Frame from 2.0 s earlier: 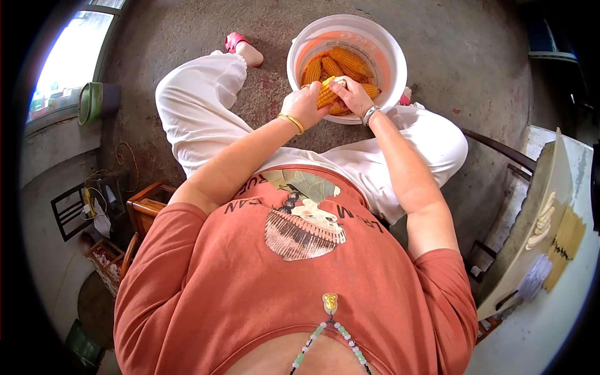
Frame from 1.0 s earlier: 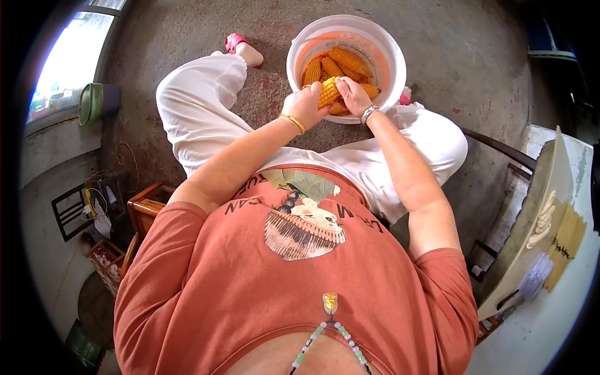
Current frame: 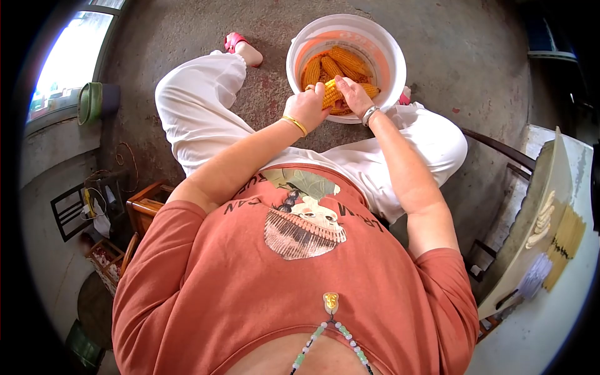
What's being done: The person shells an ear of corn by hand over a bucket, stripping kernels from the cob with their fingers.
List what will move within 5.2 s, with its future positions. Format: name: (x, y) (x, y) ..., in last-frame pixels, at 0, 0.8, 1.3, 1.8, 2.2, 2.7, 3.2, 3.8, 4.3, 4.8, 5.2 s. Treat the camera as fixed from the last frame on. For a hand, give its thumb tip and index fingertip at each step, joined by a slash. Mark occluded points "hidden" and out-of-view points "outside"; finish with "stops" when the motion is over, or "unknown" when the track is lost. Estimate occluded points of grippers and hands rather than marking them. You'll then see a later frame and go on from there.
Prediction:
yellow ear of corn: (329, 95) (330, 95) (331, 95) (329, 92) (324, 96) (325, 94) (324, 95) (326, 96) (323, 92) (316, 103) (316, 106)
left hand: (330, 107)/(318, 91) (329, 107)/(319, 89) (329, 108)/(320, 89) (330, 106)/(317, 87) (326, 110)/(314, 92) (327, 108)/(313, 94) (328, 110)/(313, 95) (328, 111)/(315, 95) (332, 107)/(318, 97) (330, 99)/(327, 102) (328, 99)/(328, 108)

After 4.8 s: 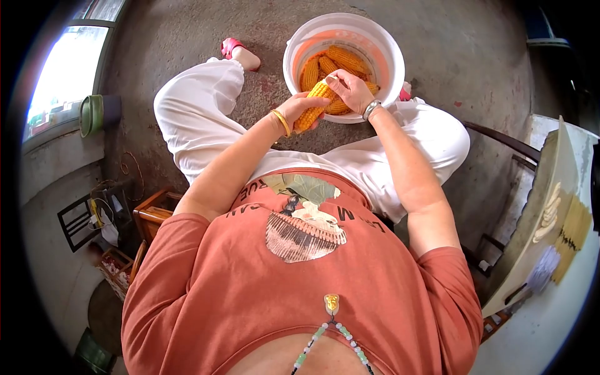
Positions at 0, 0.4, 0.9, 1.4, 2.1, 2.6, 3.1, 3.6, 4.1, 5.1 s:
yellow ear of corn: (313, 105) (313, 108) (316, 111) (313, 109) (324, 110) (320, 108) (319, 109) (324, 111) (321, 111) (324, 99)
left hand: (327, 100)/(325, 104) (325, 100)/(326, 109) (325, 107)/(331, 117) (317, 101)/(329, 115) (335, 103)/(335, 111) (328, 102)/(334, 110) (328, 103)/(333, 113) (340, 109)/(336, 114) (337, 112)/(331, 115) (335, 112)/(323, 106)
right hand: (329, 78)/(330, 80) (332, 77)/(327, 85) (329, 82)/(326, 86) (329, 85)/(324, 90) (339, 71)/(332, 83) (331, 83)/(325, 75) (330, 83)/(328, 87) (333, 77)/(333, 86) (328, 86)/(328, 92) (328, 84)/(329, 85)

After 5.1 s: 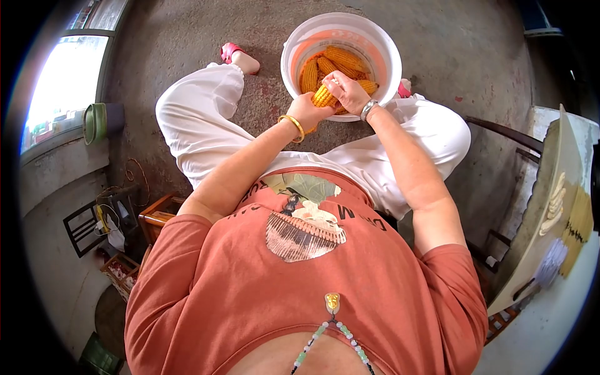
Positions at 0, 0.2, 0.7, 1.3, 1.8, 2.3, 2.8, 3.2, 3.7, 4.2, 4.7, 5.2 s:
left hand: (333, 110)/(322, 106) (333, 110)/(320, 105) (329, 111)/(314, 99) (329, 111)/(313, 99) (335, 107)/(332, 110) (333, 106)/(327, 106) (330, 109)/(325, 110) (331, 110)/(319, 105) (331, 115)/(321, 112) (333, 109)/(322, 106) (329, 108)/(317, 100) (327, 110)/(313, 96)
right hand: (325, 83)/(327, 85) (328, 79)/(329, 83) (324, 82)/(330, 89) (329, 80)/(328, 83) (337, 73)/(334, 75) (334, 70)/(329, 67) (331, 77)/(326, 72) (332, 71)/(327, 75) (334, 76)/(329, 76) (340, 67)/(331, 75) (343, 64)/(333, 71) (342, 67)/(338, 76)

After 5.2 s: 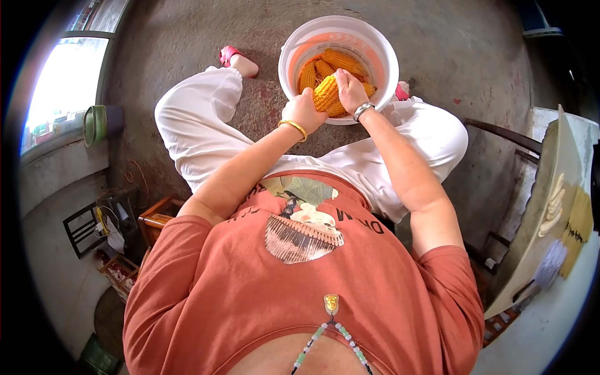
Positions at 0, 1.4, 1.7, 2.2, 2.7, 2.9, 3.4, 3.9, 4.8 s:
right hand: (338, 70)/(335, 79) (331, 74)/(329, 83) (328, 77)/(327, 83) (331, 74)/(326, 80) (331, 74)/(331, 86) (333, 75)/(329, 80) (331, 76)/(330, 85) (334, 82)/(328, 77) (333, 76)/(330, 86)

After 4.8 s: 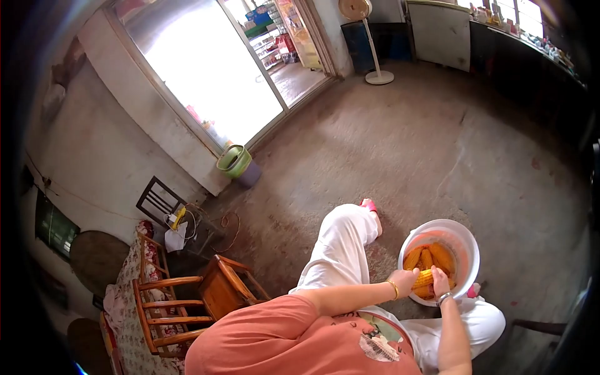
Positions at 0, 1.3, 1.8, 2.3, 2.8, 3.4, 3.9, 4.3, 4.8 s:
left hand: (411, 289)/(412, 276) (415, 286)/(415, 274) (425, 289)/(419, 286) (421, 290)/(413, 277) (420, 289)/(413, 277) (417, 296)/(413, 281) (411, 294)/(408, 278) stops

